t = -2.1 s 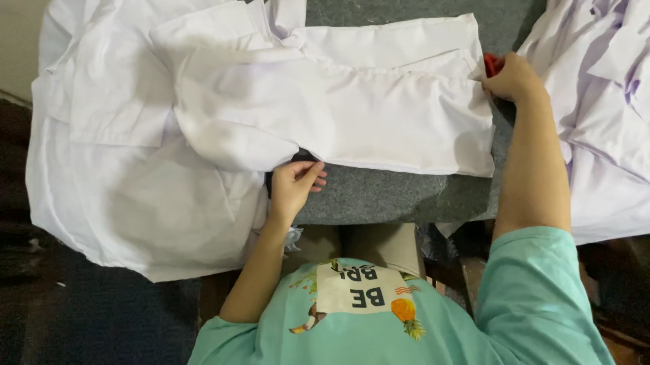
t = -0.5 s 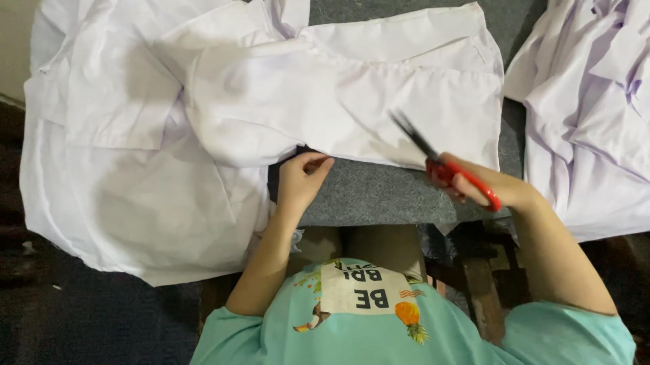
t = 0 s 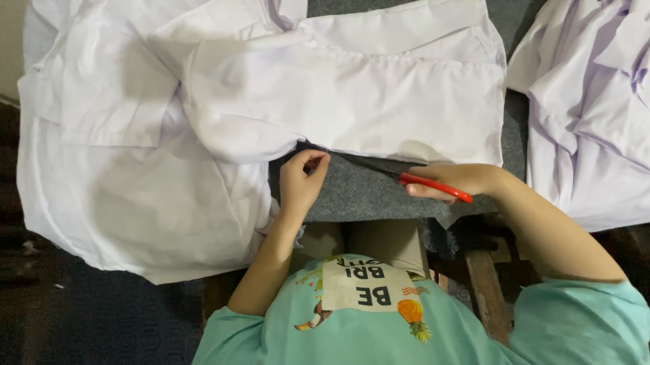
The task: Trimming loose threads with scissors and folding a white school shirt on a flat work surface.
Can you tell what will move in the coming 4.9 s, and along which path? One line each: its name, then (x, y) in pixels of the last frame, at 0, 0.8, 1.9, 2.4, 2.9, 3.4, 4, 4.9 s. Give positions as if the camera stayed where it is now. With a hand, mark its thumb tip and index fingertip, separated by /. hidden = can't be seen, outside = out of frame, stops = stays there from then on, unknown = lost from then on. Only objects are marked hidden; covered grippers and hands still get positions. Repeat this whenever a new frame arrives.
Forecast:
red-handled scissors: (404, 178) (394, 166) (509, 110) (523, 12) (515, 14) (517, 35) stops
white school shirt with crest badge: (343, 89) (342, 89) (347, 86) (347, 86) (348, 81) (348, 87) (360, 127) (338, 119)
left hand: (329, 158)/(328, 156) (330, 159)/(329, 157) (381, 210)/(382, 212) (237, 135)/(199, 122) (244, 113)/(238, 133) (247, 137)/(231, 148) (269, 229)/(258, 253) (172, 122)/(162, 105)
right hand: (404, 188)/(420, 193) (389, 176)/(412, 187) (493, 115)/(502, 150) (514, 22)/(531, 32) (493, 35)/(505, 21) (484, 147)/(509, 156) (533, 156)/(542, 152) (511, 184)/(525, 200)

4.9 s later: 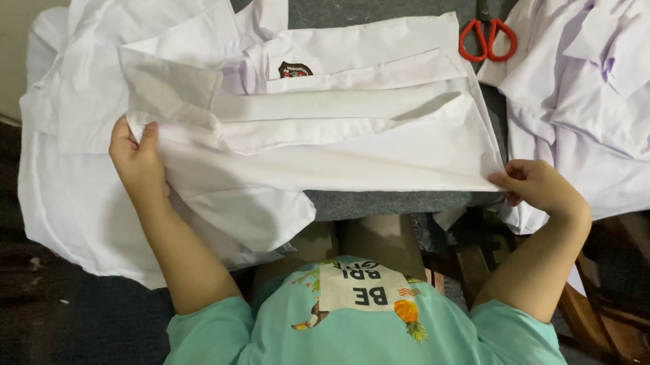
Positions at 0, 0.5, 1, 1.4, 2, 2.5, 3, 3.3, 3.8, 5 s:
white school shirt with crest badge: (320, 120) (329, 123) (320, 117) (326, 119) (327, 122) (327, 126) (325, 131) (325, 128) (329, 126) (342, 126)
left hand: (157, 127)/(148, 111) (223, 132)/(195, 71) (148, 37)/(139, 61) (138, 50)/(107, 42) (162, 120)/(161, 128) (180, 149)/(163, 154) (172, 153)/(137, 136) (190, 119)/(157, 119) (174, 128)/(157, 131) (232, 30)/(203, 31)
right hand: (492, 174)/(507, 189) (478, 130)/(487, 119) (491, 88)/(494, 89) (486, 105)/(501, 87) (491, 148)/(501, 152) (498, 157)/(502, 173) (495, 149)/(500, 153) (480, 94)/(487, 99) (497, 83)/(502, 89) (482, 22)/(502, 37)

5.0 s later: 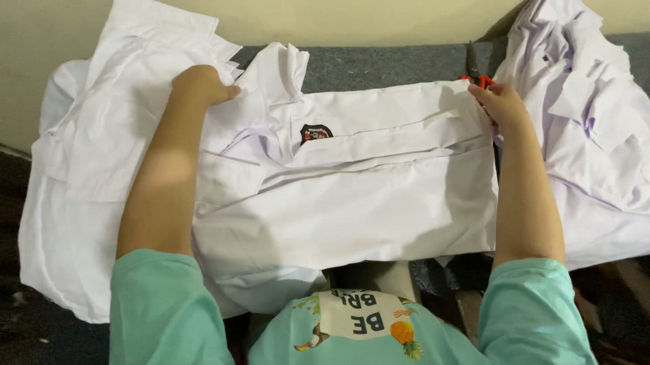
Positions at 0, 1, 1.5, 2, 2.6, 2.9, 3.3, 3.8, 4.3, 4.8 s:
white school shirt with crest badge: (340, 174) (346, 169) (348, 162) (343, 167) (341, 166) (342, 167) (343, 162) (343, 161) (344, 163) (347, 165)
left hand: (240, 90)/(212, 90) (265, 84)/(246, 63) (218, 129)/(237, 118) (255, 172)/(236, 143) (195, 139)/(182, 148) (230, 145)/(222, 129) (294, 166)/(286, 154) (275, 163)/(268, 154) (364, 214)/(352, 180) (324, 217)/(304, 189)
right hand: (469, 89)/(488, 103) (447, 109)/(451, 82) (489, 118)/(487, 112) (468, 168)/(482, 152) (511, 153)/(521, 153) (484, 156)/(504, 141) (494, 139)/(499, 128) (481, 145)/(485, 138) (385, 195)/(387, 169) (449, 184)/(486, 163)

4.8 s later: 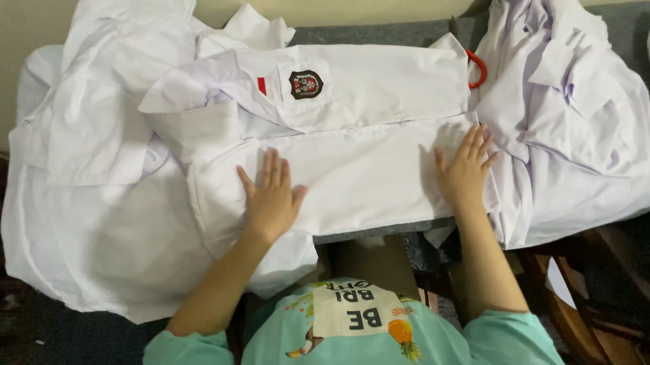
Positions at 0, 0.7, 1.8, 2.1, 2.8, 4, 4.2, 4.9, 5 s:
left hand: (309, 189)/(288, 163) (283, 214)/(260, 193) (285, 192)/(263, 166) (286, 192)/(267, 167) (326, 236)/(339, 228) (354, 193)/(346, 162) (358, 193)/(345, 164) (341, 190)/(325, 162) (330, 189)/(312, 160)
right hand: (432, 153)/(468, 130) (437, 168)/(455, 150) (281, 175)/(281, 172) (319, 183)/(320, 179) (492, 201)/(494, 202) (361, 172)/(368, 150) (429, 150)/(441, 131) (384, 183)/(387, 160) (395, 172)/(401, 149)

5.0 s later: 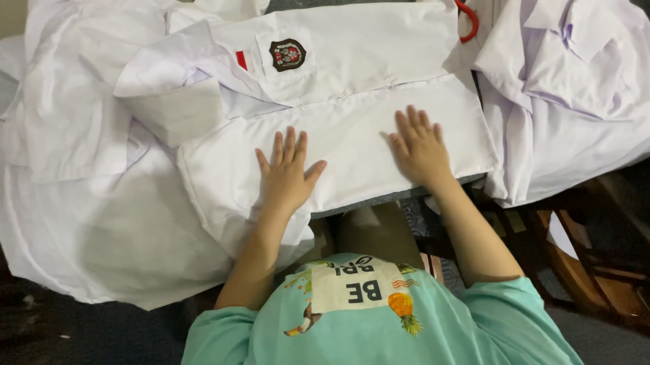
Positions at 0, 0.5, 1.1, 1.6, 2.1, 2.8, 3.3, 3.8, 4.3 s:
left hand: (323, 164)/(302, 136) (338, 132)/(333, 105) (228, 87)/(233, 98) (237, 110)/(241, 107) (276, 122)/(269, 122) (208, 6)/(191, 17) (175, 0)/(171, 11) (176, 5)/(169, 12) (231, 15)/outside
right hand: (388, 140)/(393, 116) (451, 81)/(456, 74) (473, 52)/(475, 45) (460, 62)/(465, 51) (456, 61)/(469, 44) outside outside outside outside

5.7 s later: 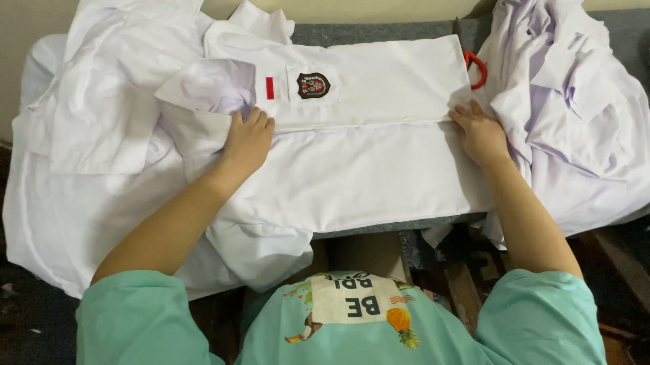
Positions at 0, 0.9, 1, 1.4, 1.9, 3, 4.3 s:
left hand: (267, 134)/(272, 121) (213, 115)/(191, 89) (182, 101)/(152, 81) (169, 82)/(158, 74) (168, 71)/(163, 76) (265, 145)/(253, 121) (306, 196)/(295, 179)
right hand: (462, 123)/(451, 113) (269, 218)/(258, 188) (270, 216)/(260, 189) (267, 114)/(275, 83) (217, 112)/(228, 90) (332, 162)/(331, 139) (423, 178)/(447, 158)

